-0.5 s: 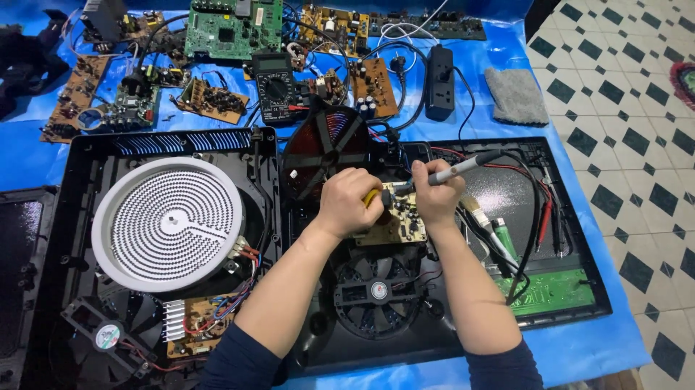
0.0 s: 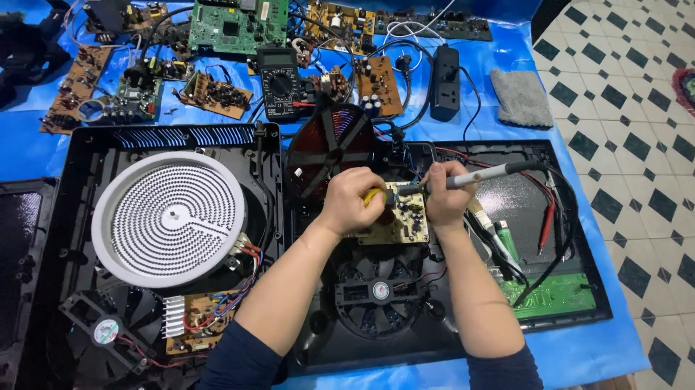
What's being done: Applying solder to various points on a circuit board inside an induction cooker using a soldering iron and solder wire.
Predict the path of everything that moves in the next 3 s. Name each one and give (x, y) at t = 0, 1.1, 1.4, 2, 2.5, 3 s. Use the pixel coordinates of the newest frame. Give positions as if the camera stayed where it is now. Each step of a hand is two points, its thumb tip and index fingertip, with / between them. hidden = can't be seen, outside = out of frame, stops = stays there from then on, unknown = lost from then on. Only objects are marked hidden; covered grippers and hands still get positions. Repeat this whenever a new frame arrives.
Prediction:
gray soldering iron: (474, 177) (505, 215) stops
yellow solder wire spool: (377, 197) (385, 211) stops
left hand: (377, 198)/(384, 195) (393, 206)/(397, 205) (397, 209)/(401, 206) stops
right hand: (436, 162)/(428, 181) (447, 203)/(464, 203) stops

